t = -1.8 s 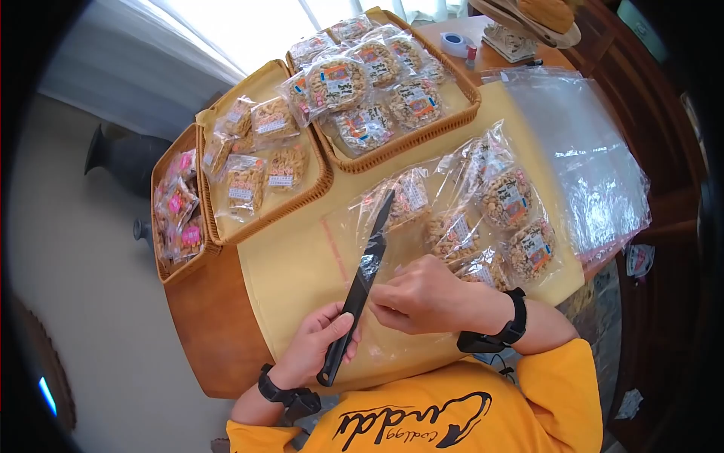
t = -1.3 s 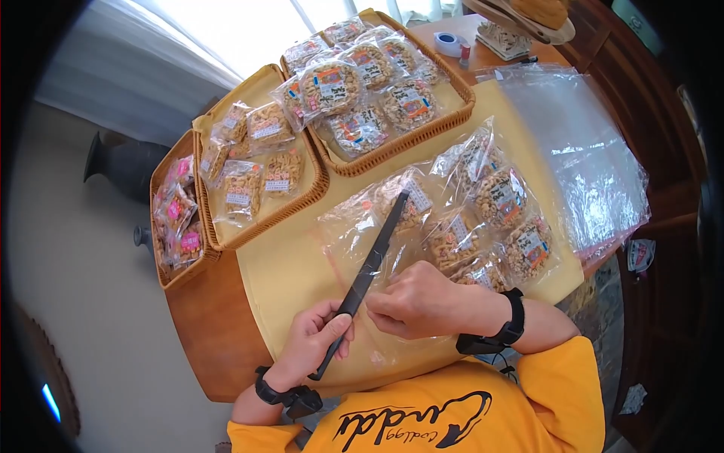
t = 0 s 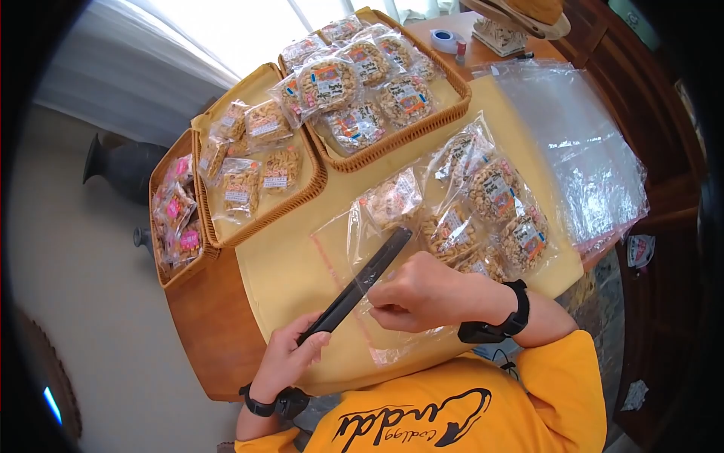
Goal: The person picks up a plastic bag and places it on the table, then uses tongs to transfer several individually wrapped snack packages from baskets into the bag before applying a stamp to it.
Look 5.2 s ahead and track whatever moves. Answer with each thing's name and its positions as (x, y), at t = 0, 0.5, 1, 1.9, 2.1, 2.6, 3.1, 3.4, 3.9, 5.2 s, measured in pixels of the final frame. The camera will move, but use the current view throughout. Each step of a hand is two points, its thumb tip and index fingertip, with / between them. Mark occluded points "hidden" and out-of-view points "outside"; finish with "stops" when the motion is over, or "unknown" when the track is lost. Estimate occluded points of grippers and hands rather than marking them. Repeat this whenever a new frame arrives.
black tongs: (354, 290) (372, 281) (359, 291) (327, 277) (338, 264) (307, 277) (343, 268) (326, 272) (306, 280) (192, 275)
large clear plastic bag: (436, 236) (426, 232) (413, 244) (414, 247) (415, 244) (415, 244) (417, 242) (418, 243) (410, 246) (403, 250)
left hand: (327, 335)/(329, 320) (348, 321)/(354, 310) (334, 332)/(341, 322) (308, 309)/(317, 299) (318, 294)/(328, 288) (288, 307)/(300, 302) (316, 292)/(328, 293) (297, 303)/(306, 306) (289, 306)/(300, 305) (190, 279)/(201, 277)
right hand: (378, 312)/(395, 305) (383, 311)/(398, 304) (437, 258)/(434, 242) (368, 275)/(380, 284) (365, 280)/(377, 284) (365, 283)/(377, 284) (365, 282)/(378, 284) (366, 285)/(379, 286) (366, 289)/(378, 291) (363, 295)/(376, 294)

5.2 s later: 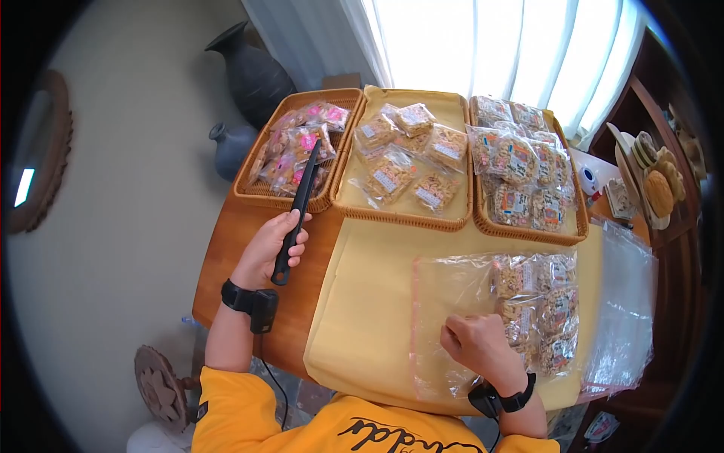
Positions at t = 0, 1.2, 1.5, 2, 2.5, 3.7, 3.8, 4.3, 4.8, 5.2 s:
black tongs: (299, 212) (361, 320) (377, 272) (366, 306) (386, 308) (366, 304) (342, 292) (225, 211) (254, 196) (244, 212)
pink-label snack packet: (310, 143) (429, 307) (455, 282) (460, 285) (462, 284) (463, 278) stops
left hand: (296, 213)/(305, 219) (325, 320)/(331, 322) (347, 284)/(355, 283) (332, 317)/(341, 310) (356, 322)/(355, 328) (331, 320)/(341, 310) (306, 312)/(317, 299) (211, 229)/(216, 219) (238, 205)/(242, 207) (229, 237)/(234, 242)

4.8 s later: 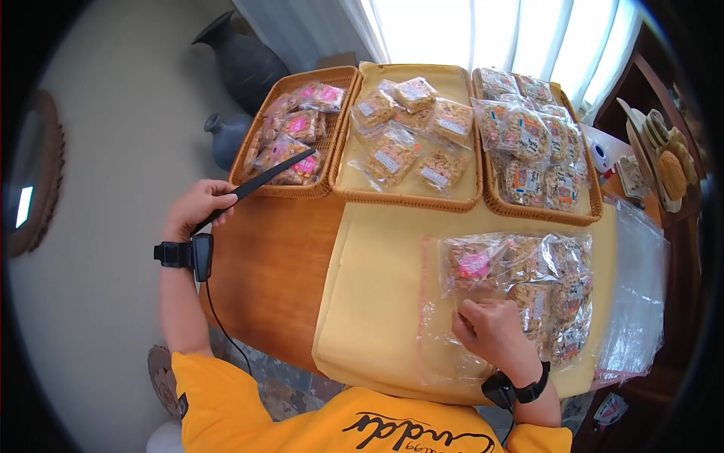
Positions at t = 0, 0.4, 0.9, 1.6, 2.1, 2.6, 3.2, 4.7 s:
black tongs: (249, 187) (238, 205) (368, 326) (382, 339) (398, 345) (258, 219) (278, 191) (372, 344)
pink-label snack packet: (296, 162) (280, 166) (428, 316) (450, 320) (449, 314) (456, 319) stops
pink-label snack packet: (301, 125) (301, 125) (301, 125) (301, 125) (301, 125) (301, 125) (303, 127) (450, 353)
left hand: (233, 198)/(237, 200) (225, 233)/(231, 237) (336, 347)/(341, 346) (352, 356)/(359, 352) (372, 367)/(378, 360) (254, 243)/(259, 244) (277, 191)/(282, 200) (345, 346)/(359, 330)

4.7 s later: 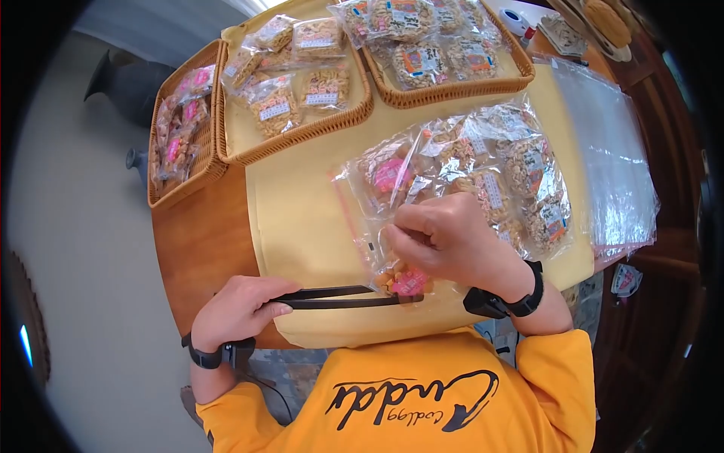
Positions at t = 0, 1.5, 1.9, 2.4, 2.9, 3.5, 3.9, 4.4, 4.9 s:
black tongs: (328, 298) (252, 77) (244, 94) stops
large clear plastic bag: (456, 198) (449, 207) (444, 204) (447, 205) (433, 205) (427, 208) (433, 211) (435, 213) (443, 205)
pink-label snack packet: (385, 241) (385, 241) (385, 241) (385, 241) (385, 241) (385, 241) (385, 241) (385, 241) (403, 232)
left hand: (289, 314)/(297, 291) (235, 105)/(221, 89) (349, 230)/(343, 233) (359, 240)/(351, 238) (341, 231)/(332, 230) (366, 297)/(368, 297) (383, 296)/(379, 303) (364, 300)/(351, 303) (381, 262)/(361, 246)
right hand: (397, 228)/(415, 237) (413, 243)/(417, 238) (399, 250)/(397, 238) (387, 290)/(371, 272) (401, 291)/(374, 271) (391, 302)/(377, 291) (388, 301)/(374, 290) (410, 289)/(394, 268) (530, 215)/(549, 171)

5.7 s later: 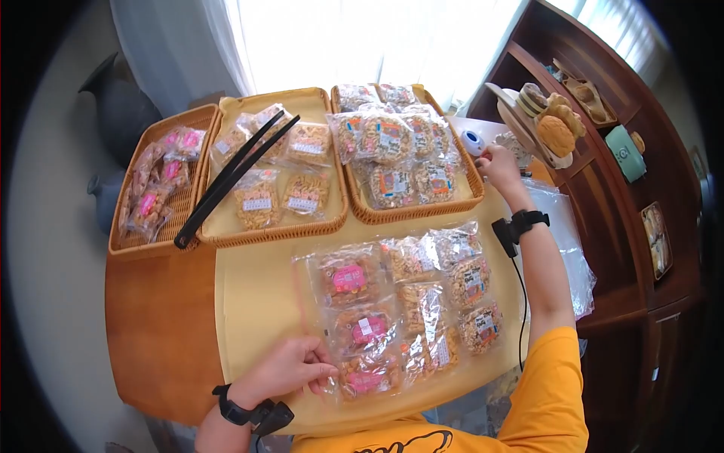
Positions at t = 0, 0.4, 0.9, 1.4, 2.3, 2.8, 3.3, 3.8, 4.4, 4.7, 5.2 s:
small red stamp: (482, 164) (454, 235) (346, 348) (377, 321) (383, 321) (374, 347) (370, 348) (489, 230) (483, 159) stops
small grey stamp cap: hidden (436, 230) (341, 349) (331, 338) (333, 340) (346, 348) (346, 353) (472, 228) hidden hidden hidden
left hand: (336, 370)/(328, 369) (324, 334)/(309, 327) (344, 357)/(344, 349) (329, 336)/(341, 340) (337, 347)/(346, 338) (343, 357)/(343, 340) (348, 362)/(348, 345) (315, 321)/(322, 305) (303, 302)/(308, 293) (298, 302)/(297, 292) (310, 325)/(301, 324)
right hand: (482, 160)/(484, 154) (454, 230)/(448, 222) (357, 343)/(350, 331) (389, 312)/(387, 302) (386, 322)/(386, 308) (369, 354)/(367, 334) (364, 357)/(359, 339) (493, 233)/(488, 220) (482, 149)/(486, 156) (500, 171)/(502, 179) (477, 273)/(485, 278)

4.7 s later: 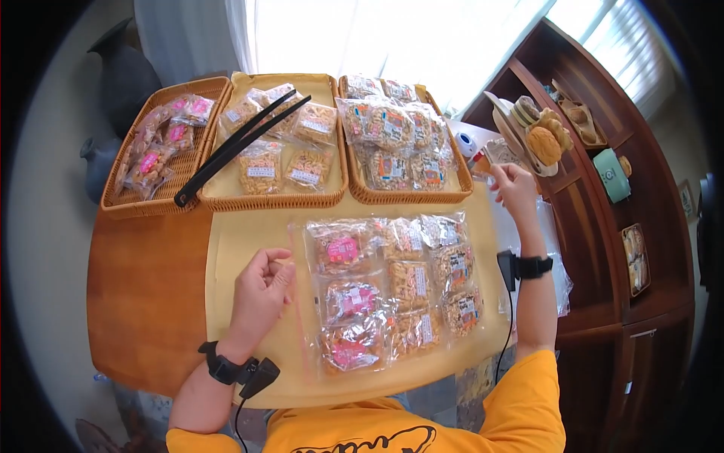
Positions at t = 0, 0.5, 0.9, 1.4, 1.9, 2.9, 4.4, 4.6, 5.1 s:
large clear plastic bag: (388, 290) (388, 290) (390, 286) (379, 290) (363, 303) (136, 296) (163, 299) stops
white-label snack packet: (403, 238) (403, 238) (402, 240) (402, 246) (375, 257) (130, 253) (154, 256) stops
pink-label snack packet: (343, 249) (343, 249) (342, 250) (339, 250) (320, 258) (97, 259) (125, 264) stops
pink-label snack packet: (354, 299) (354, 299) (352, 306) (346, 306) (322, 322) (96, 300) (123, 308) stops
pink-label snack packet: (350, 351) (350, 351) (346, 352) (328, 350) (296, 361) (93, 332) (124, 350) stops
left hand: (294, 266)/(292, 258) (302, 292)/(292, 291) (289, 289)/(275, 285) (295, 287)/(289, 289) (276, 282)/(269, 281) (92, 275)/(94, 283) (334, 288)/(335, 274) stops
right hand: (490, 169)/(491, 177) (462, 258)/(469, 266) (460, 263)/(470, 282) (460, 278)/(466, 294) (451, 292)/(444, 290) (178, 291)/(207, 307) (518, 301)/(519, 301) stops

